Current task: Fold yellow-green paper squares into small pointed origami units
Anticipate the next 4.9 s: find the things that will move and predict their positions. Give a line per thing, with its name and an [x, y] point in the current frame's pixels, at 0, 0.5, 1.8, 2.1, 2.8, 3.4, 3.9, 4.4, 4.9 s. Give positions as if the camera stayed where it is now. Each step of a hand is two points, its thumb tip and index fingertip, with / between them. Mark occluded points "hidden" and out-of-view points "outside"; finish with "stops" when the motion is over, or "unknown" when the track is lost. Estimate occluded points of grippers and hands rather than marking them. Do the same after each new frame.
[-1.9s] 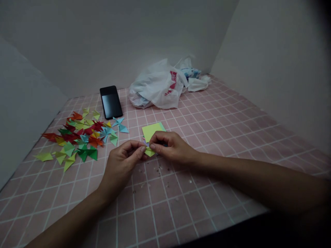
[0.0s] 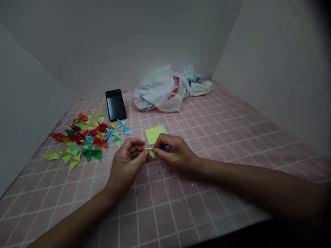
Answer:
folded yellow-green origami paper: [151, 152] [148, 150] [153, 154] [154, 156] [150, 149] [150, 151] [154, 148] [144, 148] [144, 155]
left hand: [151, 151]/[144, 145] [148, 150]/[142, 145] [153, 154]/[149, 159] [155, 155]/[153, 160] [151, 153]/[149, 160] [151, 152]/[149, 158] [153, 150]/[154, 153] [153, 152]/[144, 157] [149, 159]/[144, 159]
right hand: [155, 150]/[159, 154] [152, 157]/[153, 161] [150, 154]/[154, 154] [152, 149]/[156, 154] [154, 147]/[158, 150] [153, 150]/[157, 155] [165, 154]/[156, 161] [149, 146]/[152, 148] [146, 158]/[151, 157]

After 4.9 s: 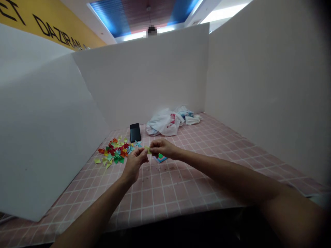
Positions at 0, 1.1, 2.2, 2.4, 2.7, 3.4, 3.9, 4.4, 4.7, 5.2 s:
folded yellow-green origami paper: [148, 150] [154, 151] [156, 153] [156, 154] [156, 156] [157, 155] [158, 156] [159, 156] [156, 151] [156, 151]
left hand: [149, 150]/[148, 154] [154, 147]/[153, 153] [155, 152]/[154, 157] [156, 152]/[154, 157] [156, 152]/[155, 156] [157, 153]/[155, 158] [160, 156]/[157, 161] [159, 154]/[156, 160] [156, 152]/[155, 156] [157, 153]/[153, 152]
right hand: [149, 152]/[152, 153] [153, 151]/[158, 156] [157, 151]/[159, 155] [157, 152]/[160, 155] [156, 153]/[159, 157] [157, 152]/[160, 156] [157, 153]/[162, 157] [158, 151]/[161, 156] [156, 153]/[158, 153] [157, 152]/[159, 151]

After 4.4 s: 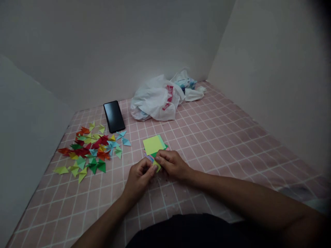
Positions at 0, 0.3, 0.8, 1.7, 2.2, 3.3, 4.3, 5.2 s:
folded yellow-green origami paper: [157, 166] [151, 159] [151, 159] [152, 159] [151, 160] [151, 163] [153, 160] [153, 160]
left hand: [157, 165]/[152, 172] [152, 161]/[150, 165] [154, 162]/[147, 159] [153, 162]/[149, 162] [152, 161]/[150, 162] [153, 159]/[152, 165] [154, 163]/[153, 164] [153, 163]/[149, 157]
right hand: [154, 159]/[160, 166] [152, 164]/[154, 161] [153, 162]/[156, 158] [154, 163]/[155, 157] [154, 160]/[156, 160] [153, 161]/[155, 166] [155, 164]/[159, 167] [154, 163]/[155, 157]

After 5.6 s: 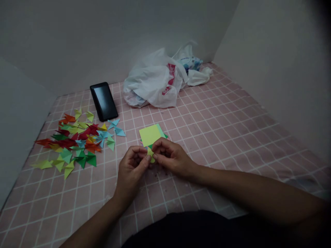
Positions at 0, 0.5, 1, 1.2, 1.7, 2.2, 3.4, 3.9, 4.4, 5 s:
folded yellow-green origami paper: [151, 155] [151, 161] [152, 156] [152, 159] [150, 164] [151, 153] [156, 162] [157, 166] [157, 161] [148, 151]
left hand: [151, 156]/[147, 154] [149, 155]/[148, 159] [150, 155]/[150, 153] [151, 156]/[149, 160] [150, 156]/[148, 161] [149, 153]/[150, 161] [156, 161]/[152, 172] [156, 161]/[150, 174] [156, 160]/[154, 174] [151, 156]/[151, 162]
right hand: [151, 156]/[154, 154] [151, 160]/[154, 161] [151, 156]/[155, 158] [151, 155]/[154, 160] [149, 162]/[155, 164] [151, 159]/[158, 164] [155, 154]/[164, 162] [156, 154]/[167, 164] [154, 150]/[165, 161] [152, 158]/[159, 160]

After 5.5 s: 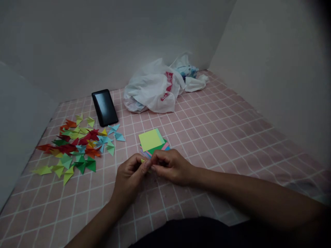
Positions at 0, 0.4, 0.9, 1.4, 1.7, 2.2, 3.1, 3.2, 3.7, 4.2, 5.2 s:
folded yellow-green origami paper: [144, 162] [149, 158] [145, 157] [145, 157] [146, 158] [142, 155] [147, 160] [147, 160] [147, 158] [148, 157] [149, 159]
left hand: [151, 162]/[149, 169] [149, 158]/[149, 163] [147, 159]/[148, 158] [145, 159]/[149, 159] [145, 160]/[149, 159] [143, 158]/[143, 157] [146, 162]/[149, 162] [146, 162]/[149, 163] [145, 161]/[148, 162] [146, 162]/[150, 161] [147, 163]/[154, 164]
right hand: [151, 168]/[156, 170] [153, 161]/[158, 164] [156, 157]/[154, 161] [156, 156]/[155, 161] [154, 159]/[150, 162] [155, 161]/[145, 158] [151, 162]/[148, 159] [151, 163]/[149, 162] [154, 164]/[148, 166] [153, 162]/[148, 163] [153, 160]/[151, 163]

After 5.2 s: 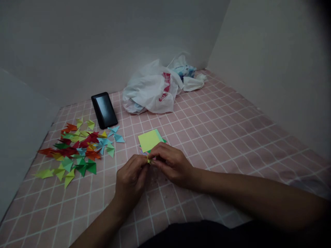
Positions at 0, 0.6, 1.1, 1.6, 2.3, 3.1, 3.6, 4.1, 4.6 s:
right hand: [152, 161]/[150, 163] [153, 162]/[151, 166] [154, 161]/[152, 166] [155, 161]/[153, 167] [153, 161]/[151, 166] [158, 160]/[156, 166] [155, 149]/[157, 151] [152, 160]/[152, 164] [155, 164]/[152, 168]

